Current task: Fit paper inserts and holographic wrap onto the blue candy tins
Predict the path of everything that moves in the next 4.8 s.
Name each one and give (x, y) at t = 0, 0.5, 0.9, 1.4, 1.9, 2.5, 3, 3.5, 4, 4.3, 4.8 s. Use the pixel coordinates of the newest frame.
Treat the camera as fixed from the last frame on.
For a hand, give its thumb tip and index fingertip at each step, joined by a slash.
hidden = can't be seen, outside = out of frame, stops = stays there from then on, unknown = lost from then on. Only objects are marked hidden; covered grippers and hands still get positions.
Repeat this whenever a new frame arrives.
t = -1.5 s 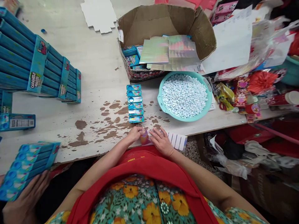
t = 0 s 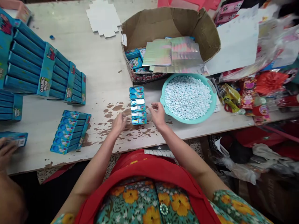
holographic sticker sheet: (159, 152) (165, 145) (167, 138) (168, 139) (167, 138) (158, 148) (158, 148) (158, 148) (158, 148) (158, 148) (163, 139)
holographic sticker strip: hidden hidden hidden hidden hidden (149, 135) (137, 113) (133, 102) (134, 102) (138, 102) (138, 102)
left hand: (129, 118)/(127, 118) (152, 146)/(155, 141) (147, 135)/(148, 134) (146, 133)/(147, 130) (145, 133)/(147, 129) (146, 130)/(147, 130) (136, 113)/(135, 113) (129, 101)/(129, 104) (134, 103)/(131, 103) (127, 112)/(126, 113) (149, 137)/(149, 137)
right hand: (150, 106)/(152, 105) (163, 146)/(161, 144) (156, 131)/(152, 127) (149, 139)/(147, 133) (148, 139)/(147, 132) (153, 133)/(155, 134) (142, 111)/(144, 112) (138, 100)/(139, 101) (140, 100)/(142, 100) (154, 110)/(155, 105) (162, 133)/(159, 135)

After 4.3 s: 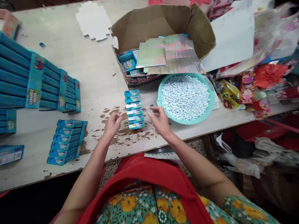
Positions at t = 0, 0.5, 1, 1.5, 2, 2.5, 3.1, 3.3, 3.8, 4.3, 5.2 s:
holographic sticker sheet: (162, 154) (162, 143) (167, 145) (167, 144) (158, 152) (158, 152) (158, 152) (158, 152) (158, 152) (165, 153) (229, 167)
holographic sticker strip: hidden hidden hidden hidden (144, 136) (137, 117) (129, 98) (129, 99) (133, 99) hidden hidden
left hand: (124, 118)/(123, 119) (148, 142)/(148, 141) (143, 140)/(143, 136) (143, 139)/(142, 134) (141, 136)/(143, 136) (137, 120)/(137, 121) (125, 98)/(125, 97) (127, 101)/(126, 100) (128, 94)/(128, 92) (135, 102)/(126, 91) (202, 152)/(204, 153)
right hand: (151, 114)/(152, 109) (161, 136)/(158, 138) (145, 143)/(141, 135) (148, 145)/(142, 142) (149, 136)/(150, 137) (141, 116)/(142, 117) (134, 97)/(135, 99) (134, 98)/(138, 95) (129, 99)/(135, 91) (174, 162)/(166, 142) (258, 159)/(227, 155)

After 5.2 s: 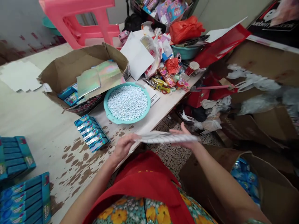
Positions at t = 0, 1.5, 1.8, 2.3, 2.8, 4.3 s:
holographic sticker sheet: (167, 138) (174, 130) (179, 129) (138, 150) (104, 175) (94, 167)
left hand: (135, 139)/(140, 139) (156, 127)/(156, 127) (162, 132)/(164, 134) (120, 156)/(121, 158) (81, 192)/(83, 194) (92, 154)/(97, 152)
right hand: (180, 122)/(169, 129) (189, 122)/(189, 123) (162, 133)/(161, 131) (147, 137)/(147, 138) (114, 154)/(115, 155) (93, 148)/(96, 149)

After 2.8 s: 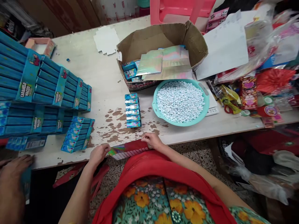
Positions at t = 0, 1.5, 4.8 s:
holographic sticker sheet: (128, 149) (126, 139) (126, 139)
tray of blue candy tins: (78, 134) (78, 134) (137, 108)
left hand: (109, 148)/(109, 150) (132, 131)/(135, 130) unknown
right hand: (143, 139)/(142, 139) (136, 127)/(138, 128) (135, 113)/(138, 109)

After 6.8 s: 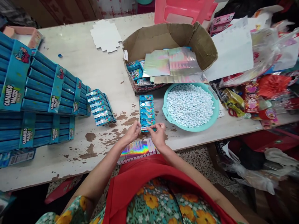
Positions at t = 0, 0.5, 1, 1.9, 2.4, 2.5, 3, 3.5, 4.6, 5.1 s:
left hand: (141, 128)/(141, 127) (139, 140)/(142, 132) (141, 141)/(142, 144) (142, 126)/(143, 126) (138, 126)/(140, 123) (137, 130)/(140, 127) (138, 143)/(138, 145) (138, 140)/(139, 140) (137, 132)/(139, 128) (133, 143)/(134, 145)
right hand: (149, 126)/(150, 128) (149, 126)/(157, 124) (147, 147)/(143, 141) (149, 125)/(150, 127) (151, 120)/(155, 118) (153, 119)/(156, 118) (145, 147)/(142, 140) (145, 145)/(145, 147) (155, 116)/(155, 112) (140, 148)/(136, 143)

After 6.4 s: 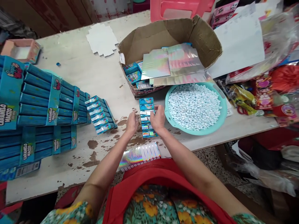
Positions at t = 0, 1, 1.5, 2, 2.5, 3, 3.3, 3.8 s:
holographic sticker sheet: (139, 156) (136, 157) (138, 155) (138, 155) (136, 155) (133, 158) stops
holographic sticker strip: hidden hidden (143, 122) (145, 107) (147, 106) stops
left hand: (138, 117)/(140, 111) (132, 149)/(134, 149) (141, 124)/(141, 127) (137, 111)/(138, 107) (131, 152)/(130, 150) (129, 150)/(130, 151) stops
right hand: (152, 110)/(153, 106) (140, 157)/(139, 156) (148, 121)/(148, 123) (150, 105)/(153, 100) (142, 135)/(138, 132) (138, 159)/(132, 155) (136, 155)/(132, 150) (136, 153)/(133, 148)

